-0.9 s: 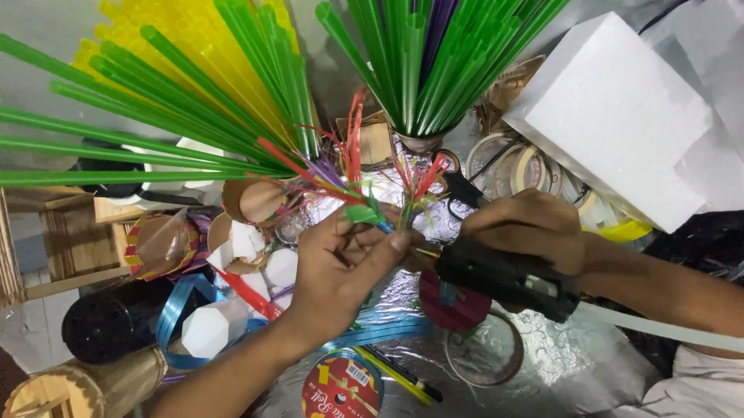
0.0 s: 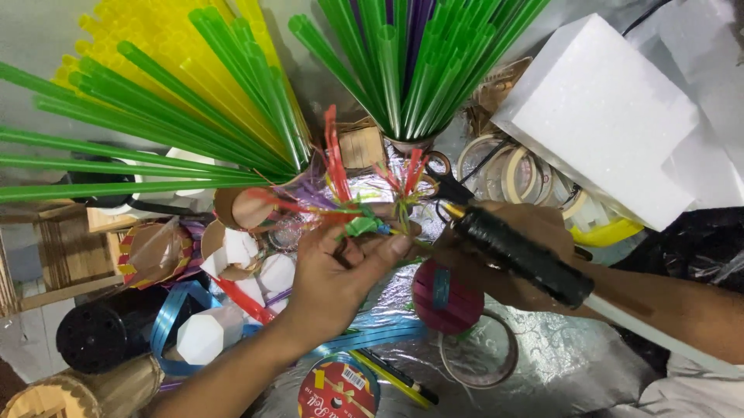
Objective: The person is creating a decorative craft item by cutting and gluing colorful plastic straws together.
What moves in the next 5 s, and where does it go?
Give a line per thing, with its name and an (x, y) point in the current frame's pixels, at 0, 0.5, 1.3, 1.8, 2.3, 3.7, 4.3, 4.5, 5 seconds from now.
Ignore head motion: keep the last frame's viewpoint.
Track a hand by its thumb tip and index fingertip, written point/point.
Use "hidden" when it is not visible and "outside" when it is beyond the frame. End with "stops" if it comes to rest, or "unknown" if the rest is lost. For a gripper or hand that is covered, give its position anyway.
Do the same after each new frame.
colorful shredded straw flower: (365, 209) (366, 213) (377, 222) (319, 207) (366, 196) (375, 209) (381, 215) stops
black hot glue gun: (521, 255) (535, 246) (548, 250) (551, 254) (494, 278) (495, 267) stops
left hand: (401, 245)/(399, 221) (400, 243)/(395, 251) (411, 253)/(410, 247) (358, 240)/(365, 225) (378, 237)/(370, 241) (398, 242)/(399, 235) (410, 249)/(399, 240) (420, 253)/(408, 243) (406, 253)/(402, 253)
right hand: (438, 257)/(463, 237) (442, 245)/(454, 237) (519, 227)/(464, 232) (480, 237)/(512, 202) (472, 249)/(452, 242) (466, 229)/(456, 228) (464, 223)/(462, 226) (465, 231)/(461, 234) (463, 230)/(463, 237)

